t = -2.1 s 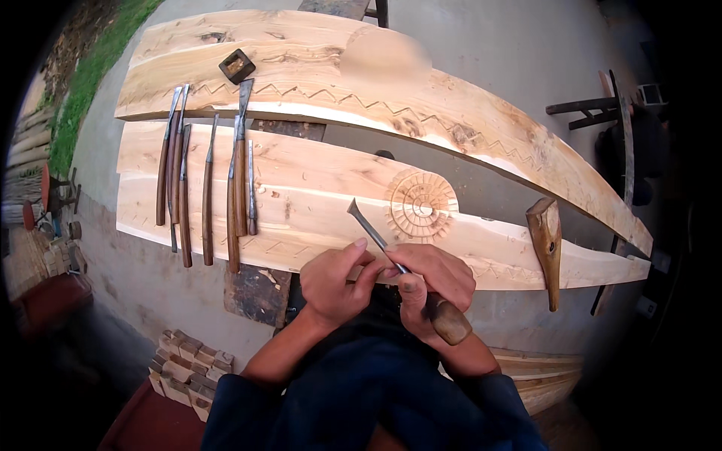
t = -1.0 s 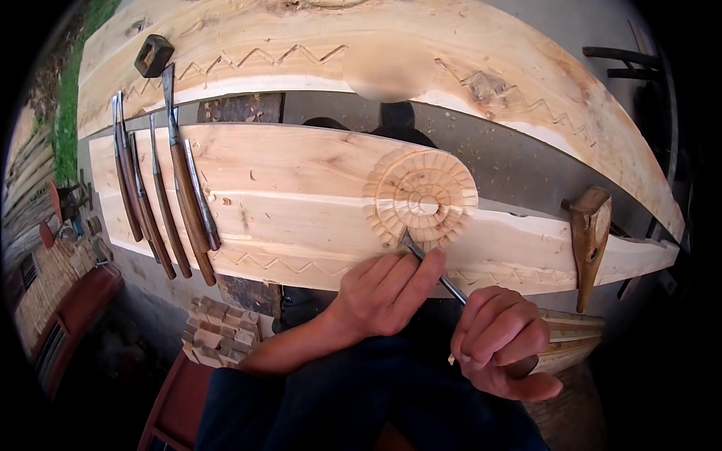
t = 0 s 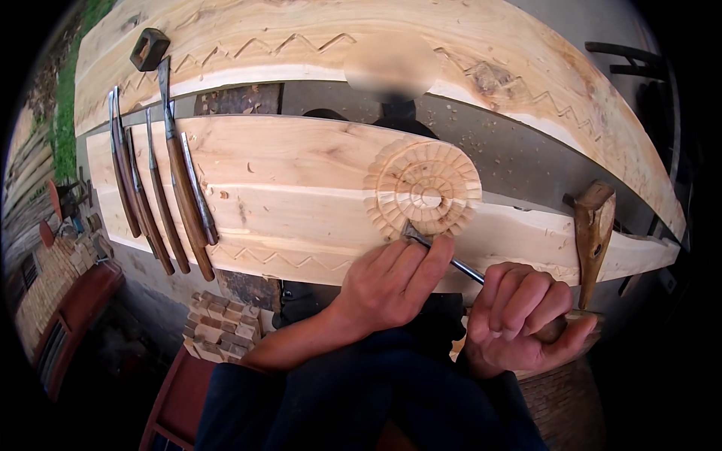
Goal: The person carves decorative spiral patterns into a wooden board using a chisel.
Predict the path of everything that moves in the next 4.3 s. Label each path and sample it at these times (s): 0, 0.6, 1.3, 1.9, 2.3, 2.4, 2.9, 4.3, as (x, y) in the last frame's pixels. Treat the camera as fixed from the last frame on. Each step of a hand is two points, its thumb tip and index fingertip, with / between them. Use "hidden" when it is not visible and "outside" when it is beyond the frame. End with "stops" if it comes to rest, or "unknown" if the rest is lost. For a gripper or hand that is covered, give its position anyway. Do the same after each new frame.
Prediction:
flared steel chisel with wooden handle: (481, 281) (482, 278) (463, 310) (481, 291) (489, 277) (492, 274) (493, 271) (464, 291)
left hand: (428, 251)/(446, 230) (429, 254)/(444, 233) (419, 271)/(437, 252) (434, 261)/(451, 238) (433, 256)/(453, 230) (433, 255)/(452, 228) (430, 254)/(450, 230) (415, 262)/(434, 230)
right hand: (600, 326)/(528, 336) (597, 301)/(535, 326) (571, 392)/(506, 370) (594, 360)/(523, 348) (617, 324)/(543, 327) (620, 314)/(545, 324) (613, 285)/(549, 316) (564, 382)/(502, 357)

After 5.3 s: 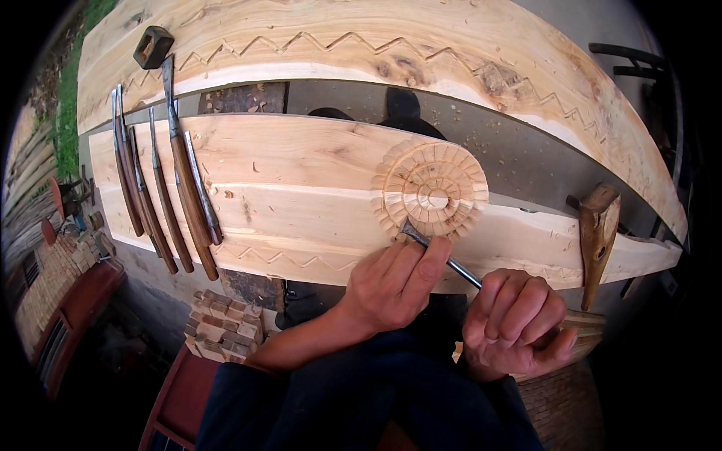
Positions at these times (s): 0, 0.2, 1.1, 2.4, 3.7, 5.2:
flared steel chisel with wooden handle: (476, 284) (476, 284) (468, 292) (469, 287) (456, 292) (458, 292)
left hand: (427, 257)/(440, 230) (428, 258)/(440, 231) (415, 261)/(437, 232) (415, 251)/(440, 231) (409, 249)/(433, 229) (404, 251)/(433, 231)
right hand: (589, 339)/(523, 341) (589, 341)/(522, 343) (563, 379)/(503, 357) (571, 346)/(510, 349) (526, 392)/(478, 362) (555, 358)/(494, 357)

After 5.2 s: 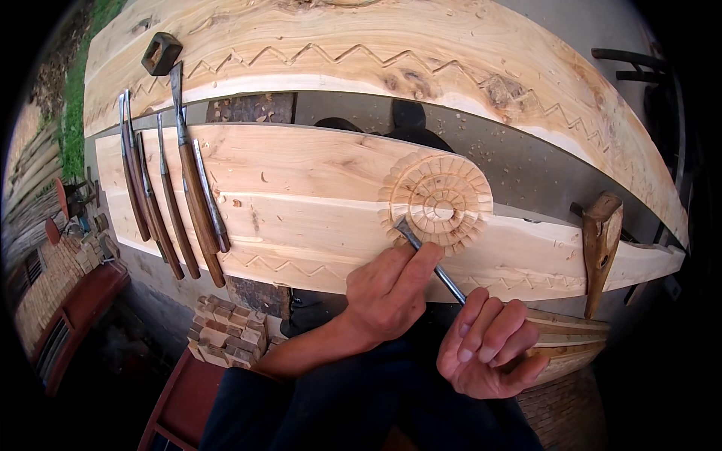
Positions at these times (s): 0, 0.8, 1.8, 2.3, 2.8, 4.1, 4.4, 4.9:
flared steel chisel with wooden handle: (463, 301) (459, 311) (460, 302) (462, 298) (445, 306) (441, 308) (436, 315) (440, 308)
right hand: (556, 365)/(496, 365) (507, 418)/(472, 382) (536, 390)/(485, 368) (539, 385)/(485, 367) (513, 387)/(467, 371) (479, 406)/(453, 375) (441, 419)/(435, 384) (474, 403)/(449, 376)

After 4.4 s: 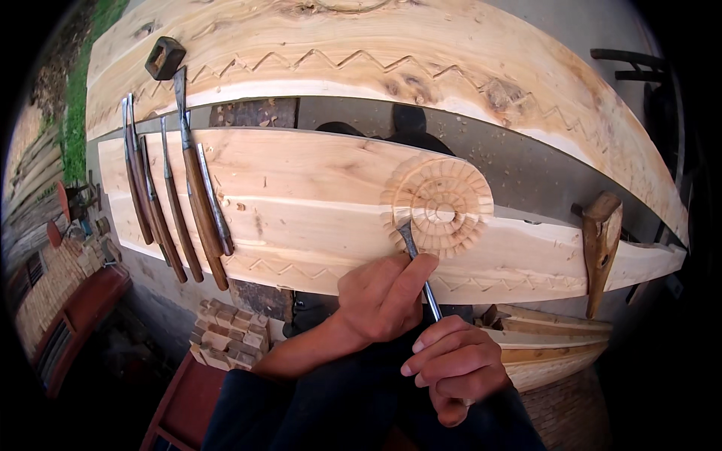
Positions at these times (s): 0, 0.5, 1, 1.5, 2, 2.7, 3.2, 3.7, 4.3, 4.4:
flared steel chisel with wooden handle: (438, 316) (442, 309) (443, 308) (442, 308) (441, 306) (443, 286) (444, 317) (436, 303) stops
left hand: (407, 271)/(430, 246) (406, 270)/(429, 246) (405, 267)/(432, 245) (405, 265)/(431, 242) (409, 263)/(431, 240) (425, 254)/(424, 216) (417, 274)/(436, 260) (416, 275)/(434, 249) stops
right hand: (444, 418)/(437, 384) (476, 402)/(451, 376) (488, 419)/(452, 379) (486, 428)/(452, 380) (477, 436)/(450, 380) (442, 394)/(446, 341) (430, 422)/(448, 384) (441, 393)/(445, 369) (447, 388)/(444, 364) (448, 388)/(444, 365)

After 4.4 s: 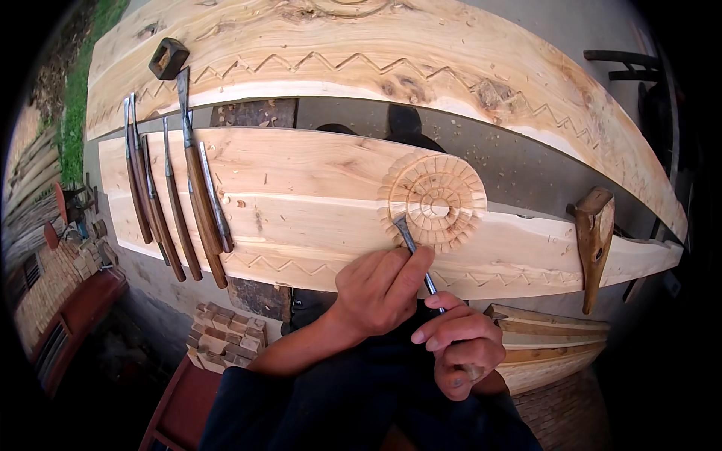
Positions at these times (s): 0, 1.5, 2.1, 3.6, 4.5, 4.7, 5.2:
flared steel chisel with wooden handle: (434, 295) (412, 298) (413, 295) (404, 293) (410, 289) (396, 290) (393, 300)
left hand: (413, 268)/(430, 242) (412, 262)/(417, 244) (414, 262)/(420, 241) (406, 267)/(416, 234) (408, 268)/(417, 241) (403, 266)/(414, 239) (394, 262)/(405, 243)
right hand: (447, 380)/(443, 359) (384, 380)/(415, 367) (386, 382)/(415, 364) (365, 380)/(395, 362) (376, 363)/(401, 353) (354, 362)/(383, 356) (350, 381)/(381, 365)

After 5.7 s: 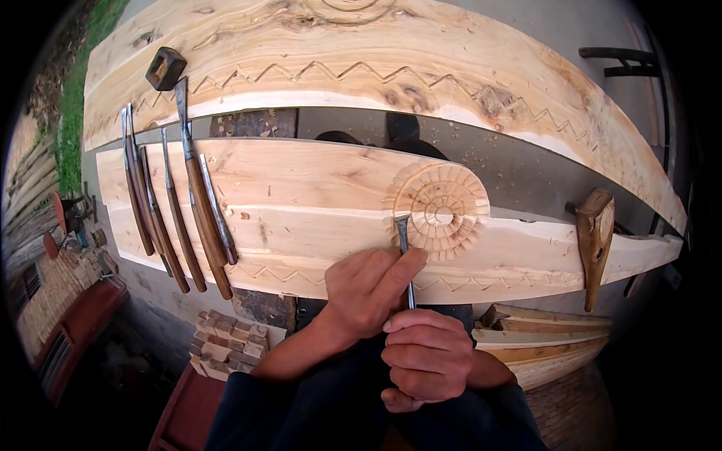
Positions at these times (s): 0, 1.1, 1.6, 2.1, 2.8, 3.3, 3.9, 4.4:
flared steel chisel with wooden handle: (412, 306) (412, 305) (412, 305) (403, 303) (399, 309) (514, 258) (437, 207) (431, 206)
left hand: (408, 277)/(420, 245) (409, 277)/(421, 245) (408, 274)/(420, 246) (405, 266)/(415, 245) (405, 269)/(417, 252) (408, 228)/(408, 205) (404, 199)/(406, 190) (405, 197)/(407, 189)
right hand: (376, 385)/(402, 366) (380, 389)/(402, 366) (377, 389)/(401, 366) (361, 380)/(389, 364) (349, 392)/(379, 372) (693, 254)/(603, 263) outside/(451, 202) outside/(450, 194)

